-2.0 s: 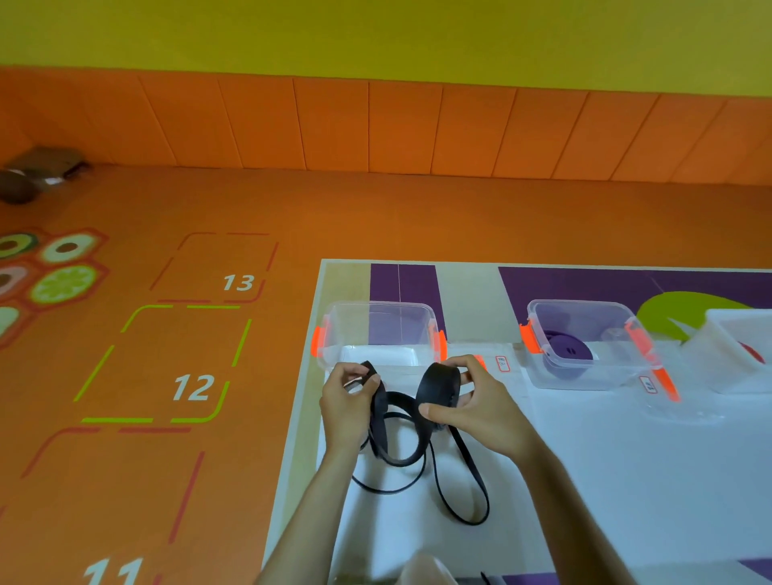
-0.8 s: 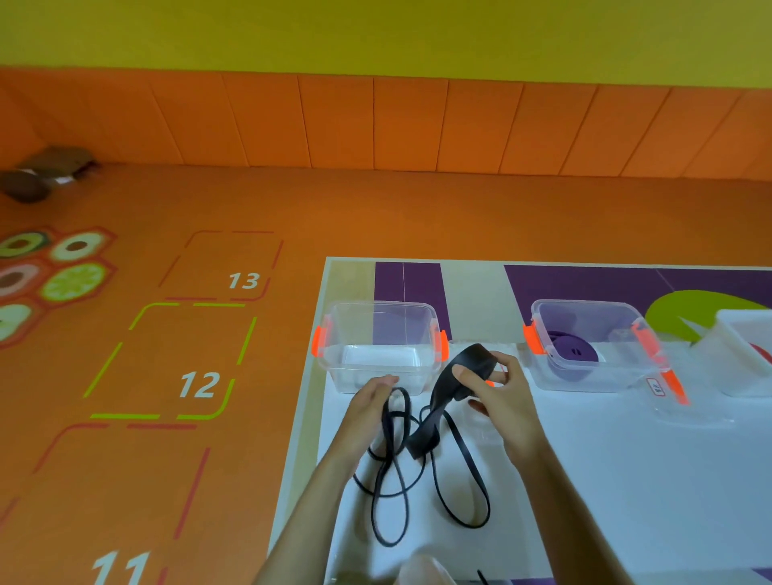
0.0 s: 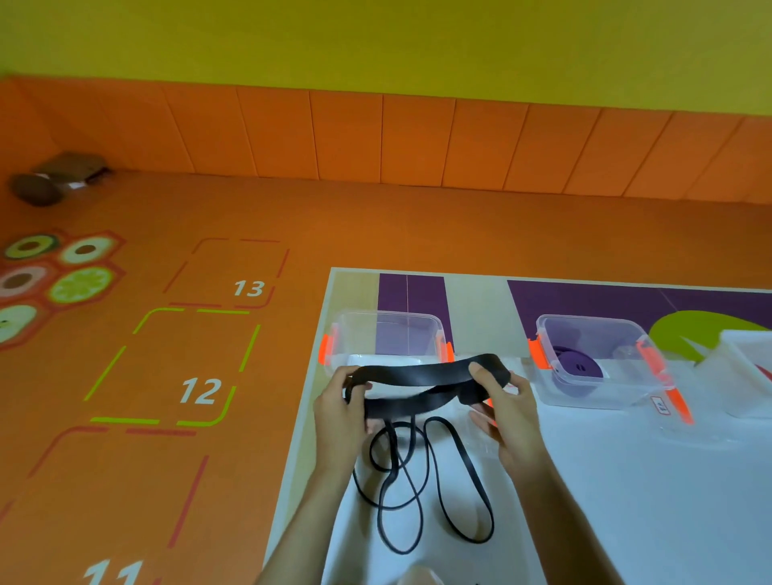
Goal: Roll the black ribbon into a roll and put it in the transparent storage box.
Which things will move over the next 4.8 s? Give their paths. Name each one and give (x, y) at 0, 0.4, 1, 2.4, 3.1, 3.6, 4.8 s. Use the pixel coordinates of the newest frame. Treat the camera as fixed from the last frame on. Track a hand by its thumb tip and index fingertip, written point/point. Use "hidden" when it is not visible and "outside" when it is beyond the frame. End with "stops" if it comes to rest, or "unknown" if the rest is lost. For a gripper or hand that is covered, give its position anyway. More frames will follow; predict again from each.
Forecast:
wide black ribbon: (449, 378) (465, 378) (435, 380) (426, 373) (422, 359) (415, 369) (385, 361)
left hand: (357, 388)/(369, 375) (422, 414)/(391, 368) (439, 392)/(429, 372) (428, 391)/(422, 365) (414, 372)/(407, 347) (399, 366)/(396, 349) (382, 364)/(374, 349)
right hand: (473, 366)/(493, 366) (474, 363)/(491, 364) (434, 374)/(460, 361) (424, 377)/(445, 357) (441, 354)/(425, 355) (437, 365)/(440, 347) (390, 369)/(392, 373)

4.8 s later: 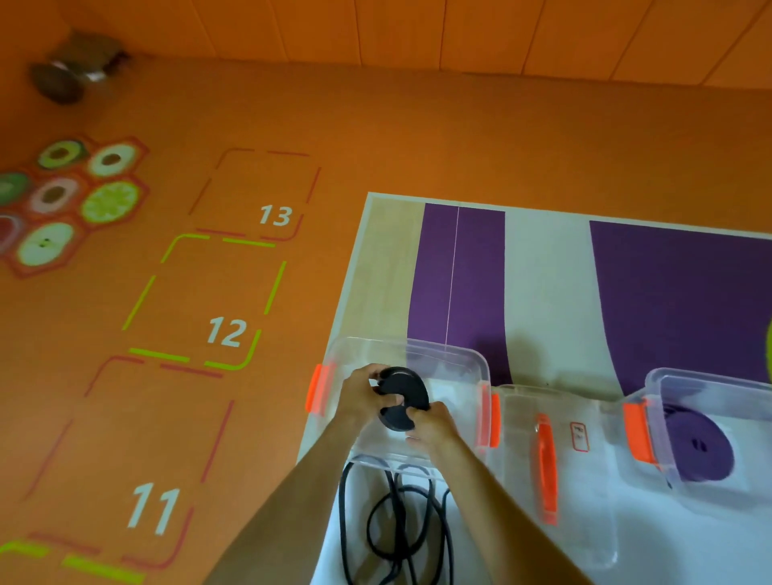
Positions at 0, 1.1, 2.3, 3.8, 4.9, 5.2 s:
wide black ribbon: (402, 397) (385, 441) stops
narrow black ribbon: (397, 526) (397, 526) (405, 538) outside outside outside
left hand: (396, 406)/(389, 376) (362, 502)/(371, 485) outside outside outside outside
right hand: (407, 412)/(411, 411) (448, 518)/(446, 491) outside outside outside outside

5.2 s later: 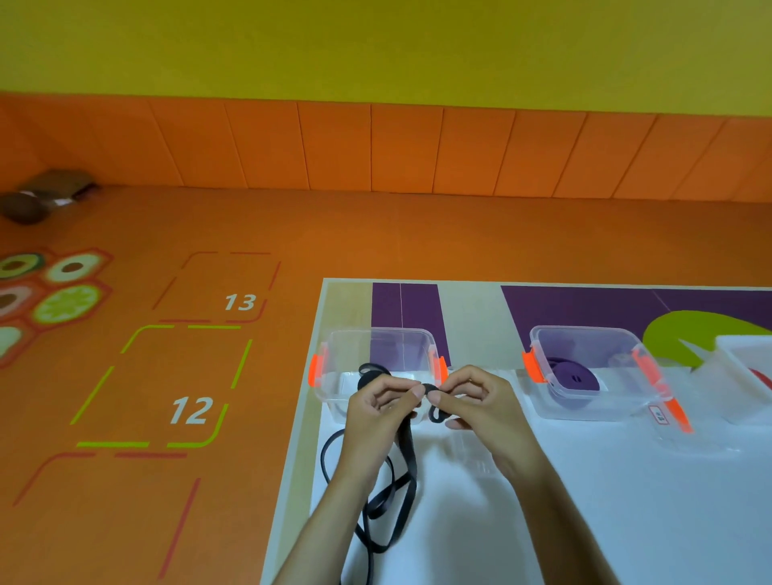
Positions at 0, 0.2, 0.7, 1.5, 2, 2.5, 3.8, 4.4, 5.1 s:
narrow black ribbon: (401, 469) (407, 466) (401, 472) (405, 392) (412, 383) (415, 382) (422, 390) (395, 360) (421, 348)
left hand: (420, 392)/(419, 391) (433, 405)/(428, 383) (416, 408)/(410, 397) (403, 389)/(397, 372) (406, 383)/(402, 370) (410, 385)/(405, 365) (417, 385)/(417, 366) (401, 358)/(398, 338) (393, 368)/(392, 350)
right hand: (430, 395)/(442, 394) (439, 386)/(447, 388) (429, 402)/(435, 394) (418, 393)/(427, 375) (423, 382)/(419, 370) (433, 376)/(428, 366) (438, 379)/(429, 373) (409, 364)/(408, 348) (443, 355)/(431, 345)

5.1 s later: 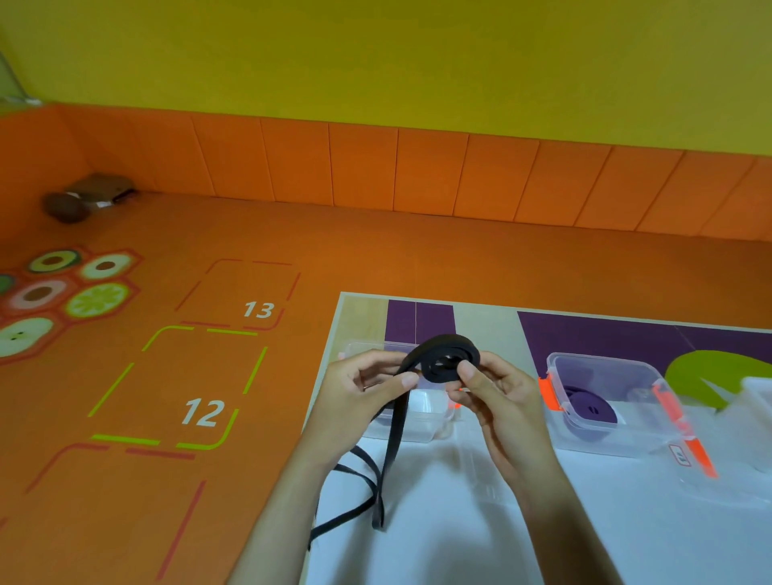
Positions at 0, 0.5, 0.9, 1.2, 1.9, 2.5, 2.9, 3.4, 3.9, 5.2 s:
narrow black ribbon: (442, 361) (438, 378) (437, 403) (427, 391) (435, 412) (439, 410) (437, 409) (452, 379) (445, 377) (437, 385)
left hand: (413, 378)/(413, 361) (430, 380)/(428, 367) (434, 398)/(433, 384) (421, 388)/(421, 375) (431, 410)/(432, 397) (433, 394)/(432, 385) (439, 402)/(441, 374) (440, 396)/(435, 375) (436, 385)/(425, 374) (425, 386)/(429, 371)
right hand: (464, 368)/(452, 358) (455, 383)/(455, 358) (459, 381)/(453, 371) (455, 388)/(461, 354) (459, 403)/(466, 401) (454, 402)/(454, 380) (448, 412)/(446, 392) (473, 380)/(471, 362) (464, 380)/(454, 372) (456, 381)/(451, 364)

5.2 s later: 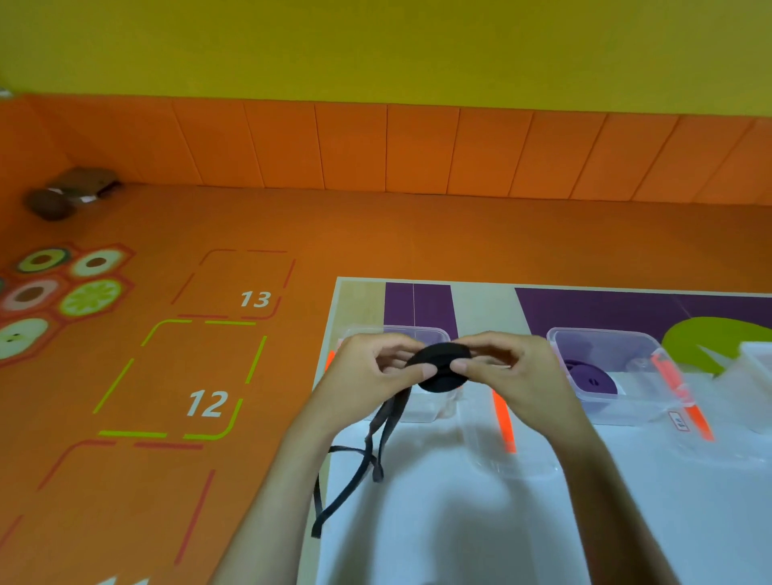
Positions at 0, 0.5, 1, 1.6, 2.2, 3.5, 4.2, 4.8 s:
narrow black ribbon: (439, 368) (435, 360) (421, 385) (431, 351) (436, 366) (428, 375) (458, 382) (452, 368)
left hand: (427, 370)/(430, 354) (425, 361)/(426, 344) (415, 379)/(417, 363) (422, 358)/(422, 343) (428, 363)/(428, 351) (419, 353)/(418, 361) (436, 372)/(438, 365) (429, 352)/(434, 345)
right hand: (458, 364)/(452, 346) (457, 364)/(453, 348) (439, 385)/(436, 365) (454, 361)/(452, 343) (456, 367)/(452, 357) (441, 373)/(438, 364) (456, 367)/(449, 352) (468, 339)/(447, 337)

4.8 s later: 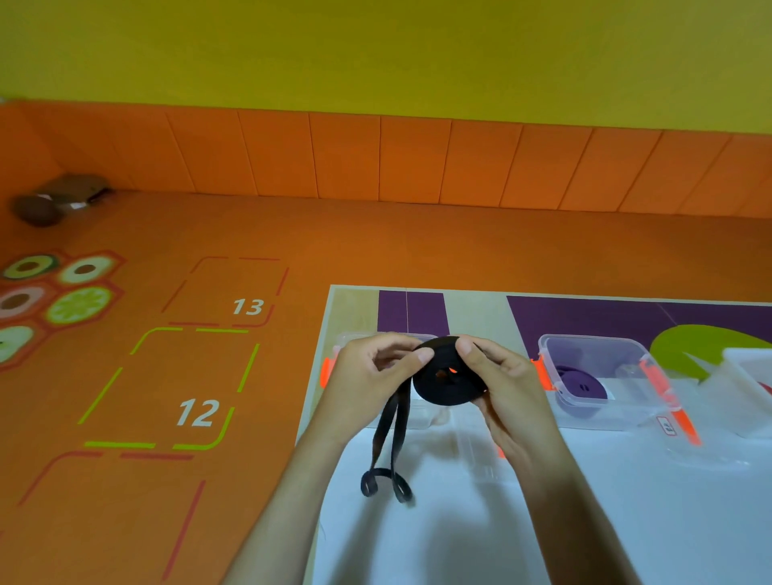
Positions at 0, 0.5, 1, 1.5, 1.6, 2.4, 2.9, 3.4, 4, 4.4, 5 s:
narrow black ribbon: (449, 372) (439, 390) (444, 390) (450, 389) (451, 386) (452, 382) (455, 384) (456, 409) (459, 410) (464, 408) (461, 389)
left hand: (427, 356)/(431, 349) (429, 373)/(429, 367) (417, 372)/(420, 355) (431, 364)/(428, 366) (433, 362)/(430, 361) (436, 361)/(434, 361) (427, 377)/(423, 367) (437, 394)/(434, 385) (448, 392)/(450, 382) (452, 379)/(446, 381) (444, 377)/(440, 367)
right hand: (464, 344)/(444, 342) (457, 373)/(444, 371) (454, 382)/(444, 366) (455, 375)/(451, 364) (457, 371)/(452, 360) (455, 375)/(449, 362) (465, 364)/(458, 354) (458, 394)/(447, 383) (459, 403)/(454, 401) (467, 398)/(461, 392) (469, 375)/(462, 366)

